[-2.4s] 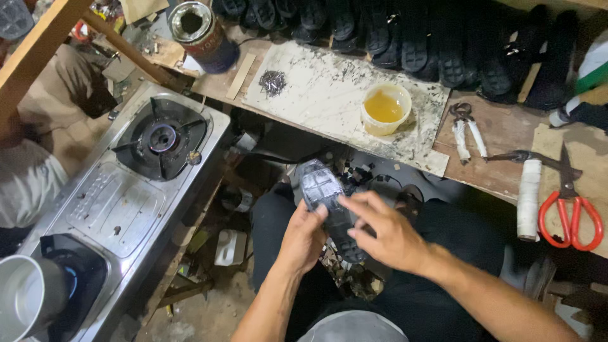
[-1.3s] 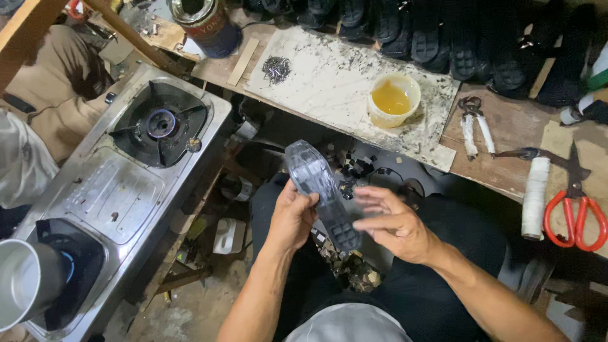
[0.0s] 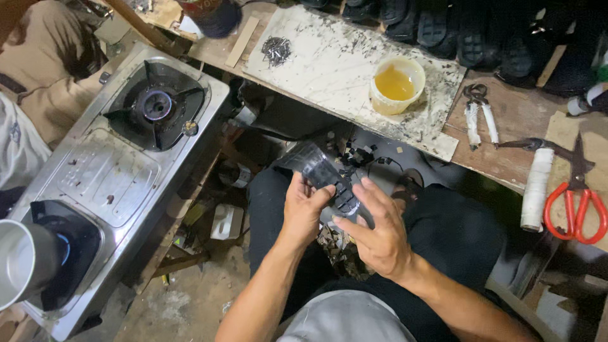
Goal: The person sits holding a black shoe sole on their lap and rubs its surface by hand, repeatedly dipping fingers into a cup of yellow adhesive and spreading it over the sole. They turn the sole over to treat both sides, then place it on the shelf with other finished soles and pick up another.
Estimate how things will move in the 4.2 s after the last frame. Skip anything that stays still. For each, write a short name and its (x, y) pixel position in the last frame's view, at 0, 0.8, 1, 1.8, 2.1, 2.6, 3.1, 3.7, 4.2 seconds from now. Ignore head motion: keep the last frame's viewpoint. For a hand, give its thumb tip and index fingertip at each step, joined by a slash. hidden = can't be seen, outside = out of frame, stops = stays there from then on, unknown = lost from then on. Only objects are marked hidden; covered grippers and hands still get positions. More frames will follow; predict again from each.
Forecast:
black shoe sole: (325, 182) (337, 204) (313, 180) (332, 208) (336, 214) (332, 193) (324, 196) (313, 180) (316, 179)
left hand: (333, 187)/(323, 161) (333, 240)/(344, 224) (324, 212)/(331, 196) (328, 217)/(336, 184) (332, 227)/(344, 193) (332, 208)/(336, 184) (323, 217)/(331, 187) (318, 201)/(313, 163) (324, 199)/(314, 161)
right hand: (357, 223)/(339, 219) (352, 180)/(339, 148) (363, 117)/(372, 93) (363, 208)/(335, 194) (383, 177)/(354, 161) (357, 217)/(350, 193) (362, 219)/(338, 210) (363, 218)/(343, 206) (358, 222)/(334, 221)

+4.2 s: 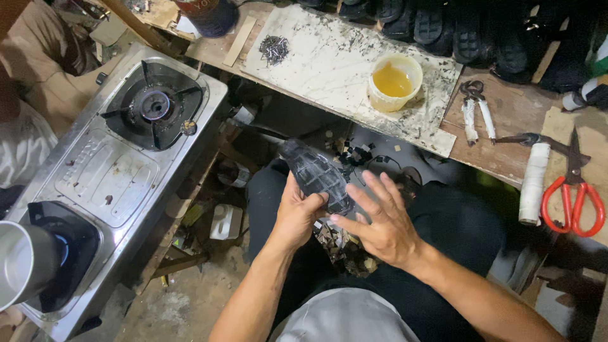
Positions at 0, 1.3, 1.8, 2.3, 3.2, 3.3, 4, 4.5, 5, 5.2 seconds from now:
black shoe sole: (315, 177) (320, 241) (325, 237) (464, 40) hidden hidden hidden hidden hidden hidden
black shoe sole: (512, 40) (512, 40) (512, 40) (515, 40) (518, 41) (525, 28) (290, 186) (289, 217) (326, 216) (325, 212)
left hand: (324, 197)/(313, 159) (284, 256)/(314, 246) (288, 253)/(316, 239) (269, 187)/(265, 161) (283, 191)/(284, 174) (284, 192)/(285, 175) (284, 173)/(288, 158) (293, 211)/(294, 194) (324, 208)/(336, 191) (322, 202)/(331, 184)
right hand: (358, 219)/(335, 218) (376, 257)/(334, 204) (370, 239)/(338, 191) (480, 94)/(519, 38) (479, 72)/(497, 27) (484, 64)/(505, 20) (346, 218)/(340, 179) (377, 116)/(391, 92) (366, 194)/(346, 174) (365, 205)/(344, 196)

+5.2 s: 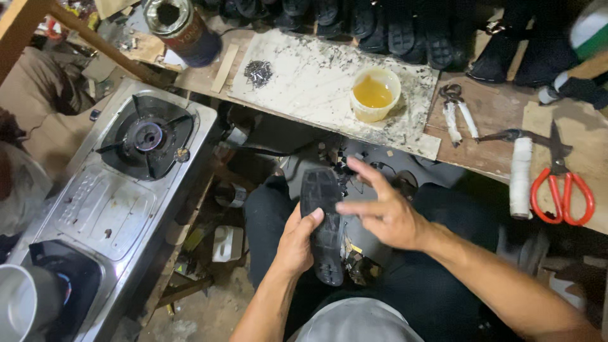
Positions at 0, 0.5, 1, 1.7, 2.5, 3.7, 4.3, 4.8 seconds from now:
black shoe sole: (322, 224) (316, 205) (327, 209) (318, 198) (335, 219) (327, 217) (334, 215) (332, 209)
left hand: (319, 214)/(327, 196) (302, 187)/(307, 174) (328, 224)/(336, 203) (320, 210)/(321, 183) (291, 228)/(300, 214) (325, 224)/(328, 196) (333, 227)/(337, 202) (335, 237)/(338, 199)
right hand: (361, 214)/(338, 207) (352, 240)/(344, 213) (358, 218)/(343, 196) (371, 217)/(351, 221) (386, 189)/(388, 142) (363, 195)/(347, 173) (366, 215)/(340, 213) (358, 217)/(346, 202)

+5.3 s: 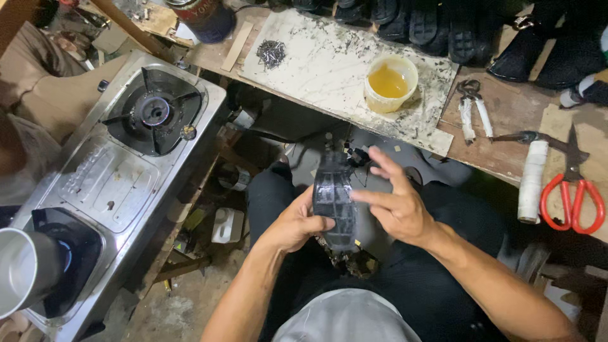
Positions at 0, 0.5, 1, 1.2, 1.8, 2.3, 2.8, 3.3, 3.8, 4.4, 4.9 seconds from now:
black shoe sole: (333, 199) (327, 178) (324, 172) (342, 215) (332, 234) (531, 5) (553, 28) (538, 33) stops
black shoe sole: (462, 33) (462, 33) (462, 33) (462, 33) (462, 33) (462, 33) (462, 33) (465, 12) (351, 119) (302, 205) (317, 218)
left hand: (330, 225)/(339, 188) (330, 199)/(327, 164) (334, 200)/(334, 166) (329, 239)/(347, 224) (296, 252)/(321, 237) (279, 195)/(277, 176) (290, 198)/(291, 183) (294, 197)/(295, 184) (303, 192)/(296, 161) (309, 209)/(314, 205) (319, 201)/(327, 186)
right hand: (371, 203)/(352, 197) (371, 198)/(350, 190) (373, 215)/(353, 204) (382, 216)/(356, 181) (377, 231)/(346, 194) (512, 35)/outside (505, 48)/(536, 24) (444, 47)/(463, 8) (365, 184)/(369, 141) (371, 120)/(383, 96) (353, 219)/(334, 201)

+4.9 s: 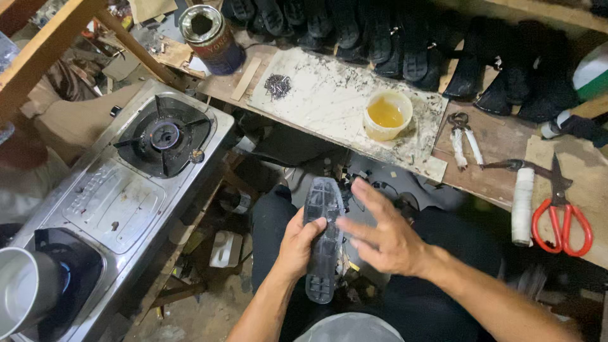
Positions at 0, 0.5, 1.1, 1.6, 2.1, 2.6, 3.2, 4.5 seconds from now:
black shoe sole: (323, 237) (336, 248) (334, 225) (332, 224) (327, 207) (311, 192) (350, 225) (344, 232)
left hand: (322, 222)/(329, 208) (332, 238)/(340, 218) (332, 240)/(341, 219) (327, 241)/(336, 217) (329, 223)/(331, 197) (332, 219)/(321, 193) (341, 244)/(344, 228) (339, 243)/(346, 217)
right hand: (356, 240)/(337, 222) (370, 224)/(348, 212) (362, 236)/(354, 216) (371, 236)/(352, 229) (370, 236)/(350, 225) (352, 226)/(356, 193) (349, 204)/(344, 169) (378, 200)/(357, 186)

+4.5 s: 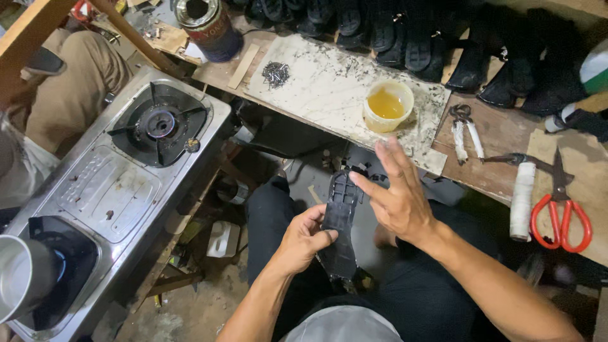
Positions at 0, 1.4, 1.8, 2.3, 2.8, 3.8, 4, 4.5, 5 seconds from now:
black shoe sole: (340, 224) (328, 202) (317, 193) (344, 251) (367, 159) (478, 50) stops
black shoe sole: (419, 41) (419, 41) (419, 41) (419, 41) (419, 41) (416, 38) (418, 37) (303, 157) hidden
left hand: (335, 235)/(343, 210) (329, 222)/(331, 187) (323, 210)/(315, 181) (315, 272)/(337, 258) (269, 207)/(259, 175) (293, 211)/(295, 194) (293, 210)/(295, 196) (273, 200)/(265, 172) (333, 253)/(335, 230)
right hand: (376, 193)/(355, 178) (363, 219)/(343, 210) (361, 232)/(338, 231) (380, 237)/(341, 208) (396, 173)/(395, 138) (406, 75)/(417, 41) (400, 65)/(409, 32) (340, 199)/(333, 159) (373, 127)/(380, 102)

